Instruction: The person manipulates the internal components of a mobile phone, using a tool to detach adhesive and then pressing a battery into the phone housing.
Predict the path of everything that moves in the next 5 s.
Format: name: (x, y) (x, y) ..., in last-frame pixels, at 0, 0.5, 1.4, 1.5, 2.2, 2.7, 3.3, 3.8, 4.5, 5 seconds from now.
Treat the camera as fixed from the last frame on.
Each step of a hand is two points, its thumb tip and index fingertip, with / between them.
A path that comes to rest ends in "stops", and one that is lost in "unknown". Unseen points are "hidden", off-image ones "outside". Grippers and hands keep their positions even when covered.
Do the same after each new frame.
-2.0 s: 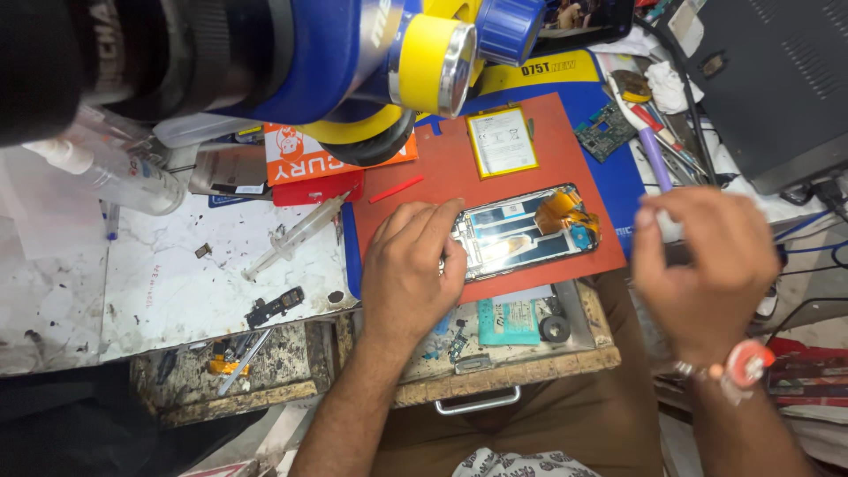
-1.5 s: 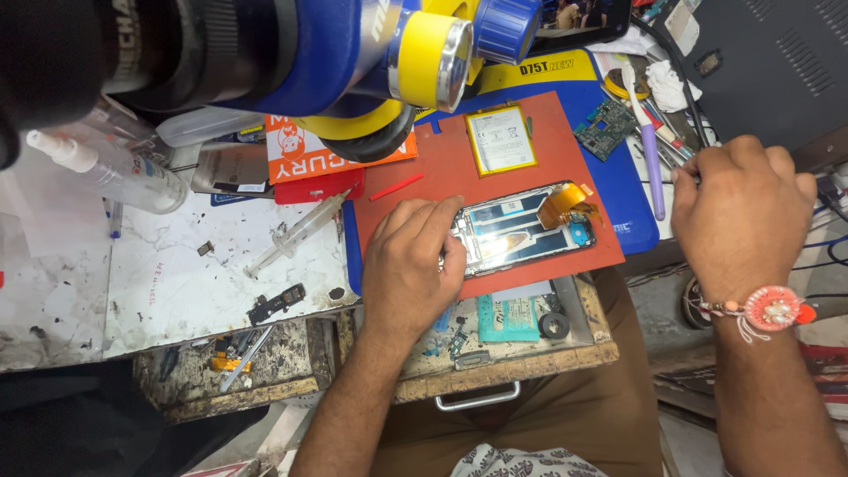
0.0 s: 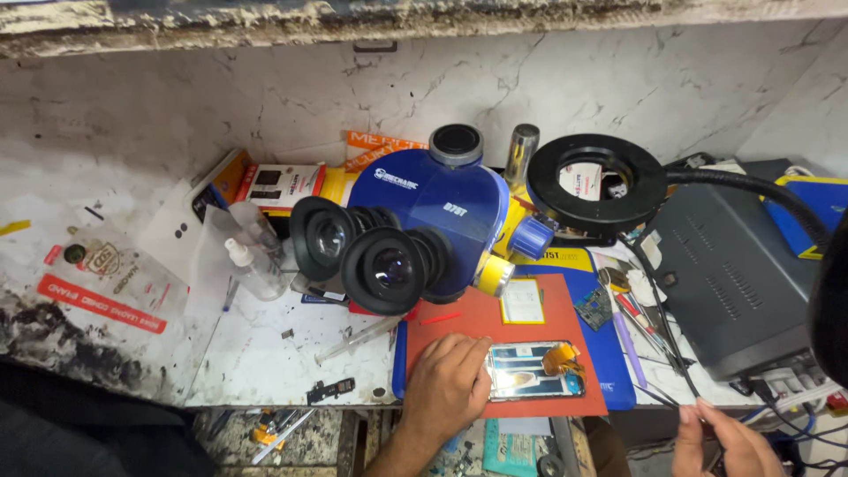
metal tweezers: (673, 364) (635, 289) (671, 324) (668, 318) (658, 357) (602, 361) (650, 400) (665, 391) (653, 386) (649, 387)
left hand: (482, 367)/(488, 339) (471, 310)/(459, 274) (491, 329)/(470, 267) (494, 328)/(474, 276) (497, 335)/(482, 279) (496, 333)/(490, 291) (516, 347)/(537, 309) (522, 311)/(538, 307) (530, 301)/(554, 300) (545, 303)/(556, 297)
right hand: (692, 408)/(707, 406) (618, 287)/(625, 284) (692, 301)/(679, 321) (684, 294)/(672, 316) (599, 346)/(621, 319) (564, 331)/(571, 325) (609, 366)/(617, 358) (621, 360)/(629, 352) (609, 358)/(613, 349) (605, 359)/(610, 350)

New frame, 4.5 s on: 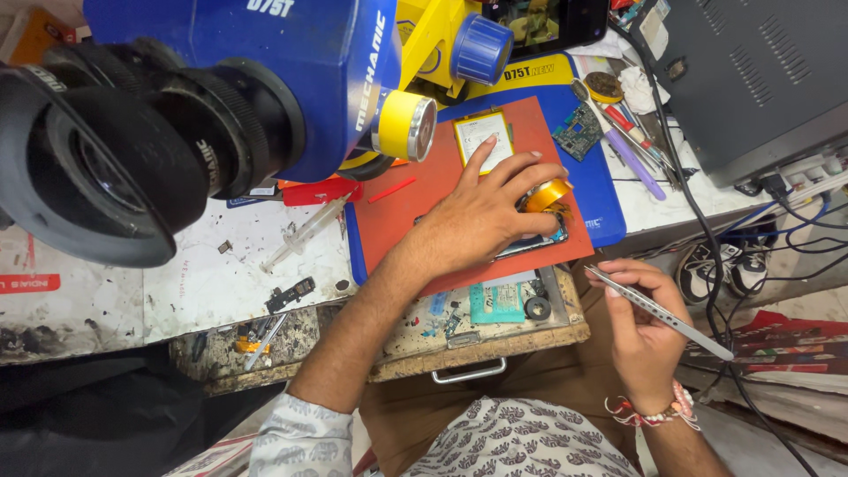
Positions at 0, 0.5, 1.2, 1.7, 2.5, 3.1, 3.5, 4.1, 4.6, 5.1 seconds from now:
metal tweezers: (659, 311) (654, 313) (651, 315) (649, 314) (650, 320) (647, 320) (644, 320) (652, 320) (674, 294) (603, 184)
left hand: (525, 233)/(551, 230) (541, 234)/(553, 226) (533, 251)/(539, 236) (526, 243)/(554, 223) (522, 244)/(544, 236) (522, 251)/(537, 237) (525, 251)/(541, 238) (530, 246)/(549, 227) (462, 282)/(420, 200) (455, 285)/(415, 212)
right hand: (611, 287)/(616, 277) (607, 288)/(613, 278) (605, 291)/(609, 281) (603, 291)/(607, 282) (603, 296)/(607, 287) (602, 297)/(606, 288) (600, 298)/(604, 289) (608, 298)/(613, 286) (656, 280)/(645, 283) (622, 213)/(625, 185)

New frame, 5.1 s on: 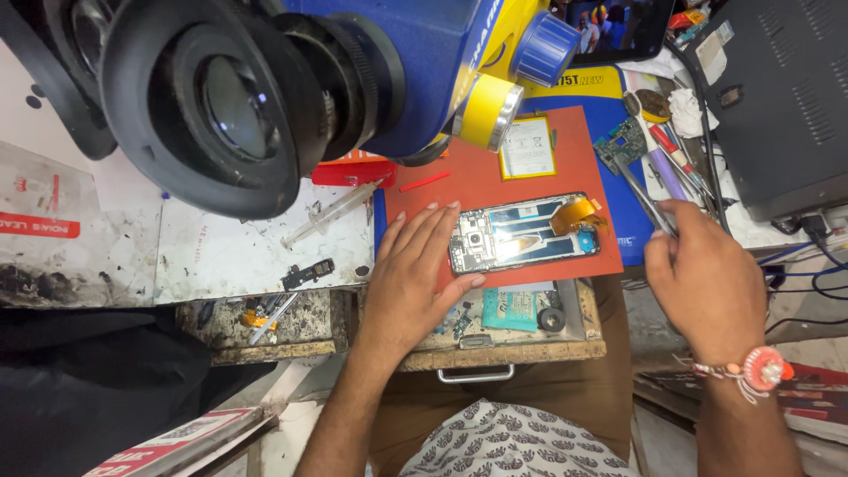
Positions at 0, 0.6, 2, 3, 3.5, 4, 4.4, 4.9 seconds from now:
opened mobile phone with orange flex cable: (523, 233) (524, 230) (500, 239) (521, 292) stops
metal tweezers: (647, 201) (651, 204) (667, 222) stops
left hand: (483, 284)/(453, 205) (480, 277)/(457, 211) (480, 298)/(488, 238) (518, 306)/(526, 262) (517, 304)/(523, 255) (521, 309)/(525, 260) (505, 297)/(523, 256) (469, 266)/(521, 268)
right hand: (660, 233)/(666, 206) (682, 241)/(680, 232) (514, 284)/(517, 268) (537, 305)/(528, 278) (529, 299)/(512, 276) (520, 292)/(514, 273) (520, 302)/(511, 278) (519, 334)/(506, 310)

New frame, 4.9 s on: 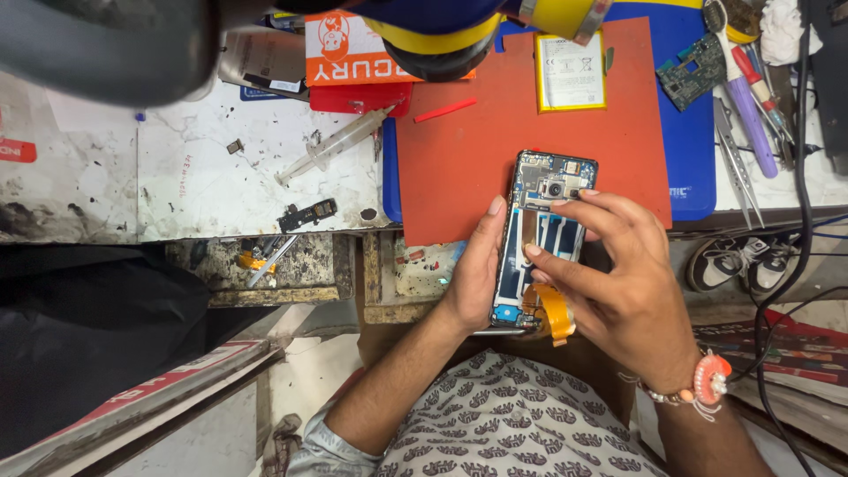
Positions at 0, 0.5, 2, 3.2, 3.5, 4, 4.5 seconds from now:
opened mobile phone with orange flex cable: (542, 238) (542, 238) (538, 235) (536, 216) (538, 215) (528, 215) (515, 203)
left hand: (490, 206)/(549, 210) (485, 208)/(545, 202) (479, 198)/(544, 195) (485, 192)/(567, 197) (490, 193)/(569, 196) (522, 214)/(559, 196) (505, 222)/(539, 181)
right hand: (543, 285)/(532, 257) (546, 286)/(521, 261) (560, 284)/(512, 275) (592, 296)/(614, 269) (550, 303)/(563, 283) (586, 318)/(567, 302) (569, 285)/(579, 267)

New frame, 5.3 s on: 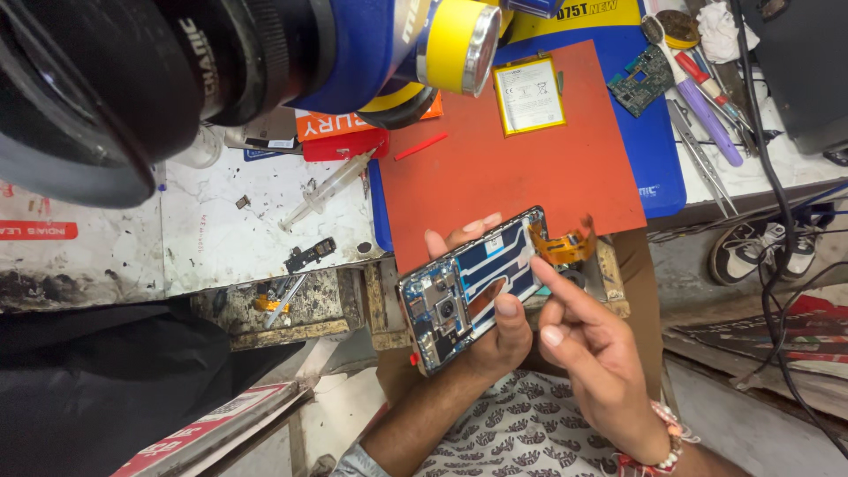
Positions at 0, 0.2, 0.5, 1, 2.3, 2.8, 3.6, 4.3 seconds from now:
opened mobile phone with orange flex cable: (474, 288) (472, 290) (475, 289) (487, 292) (485, 292) (492, 297) (519, 325) (518, 323)
left hand: (512, 301)/(442, 230) (504, 306)/(429, 235) (508, 298)/(437, 233) (518, 296)/(443, 242) (515, 300)/(438, 245) (520, 301)/(468, 239) (546, 358)/(499, 304) (516, 322)/(513, 285)
right hand: (550, 335)/(539, 269) (561, 325)/(532, 267) (564, 311)/(536, 272) (550, 303)/(538, 279) (539, 290)/(533, 265) (537, 286)/(533, 271) (544, 289)/(536, 284) (549, 301)/(543, 293)

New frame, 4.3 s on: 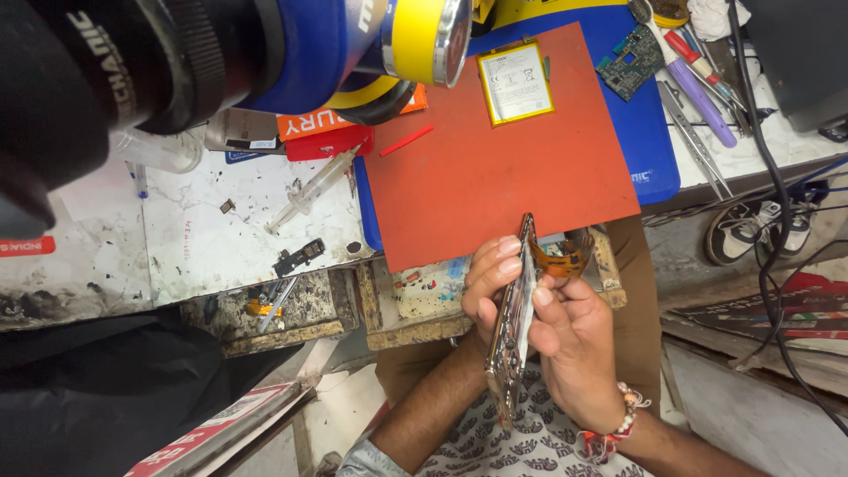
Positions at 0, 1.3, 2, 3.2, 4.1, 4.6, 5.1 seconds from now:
opened mobile phone with orange flex cable: (511, 315) (525, 313) (485, 244) stops
left hand: (508, 315)/(504, 277) (554, 363)/(503, 277) (468, 310)/(465, 187) (463, 293)/(519, 225) (453, 288)/(460, 188) (441, 285)/(458, 183) (442, 282)/(462, 182)
right hand: (542, 292)/(537, 283) (587, 297)/(619, 306) (506, 298)/(492, 271) (517, 254)/(532, 257) (523, 275)/(505, 246) (547, 297)/(526, 280) (558, 282)/(566, 283)

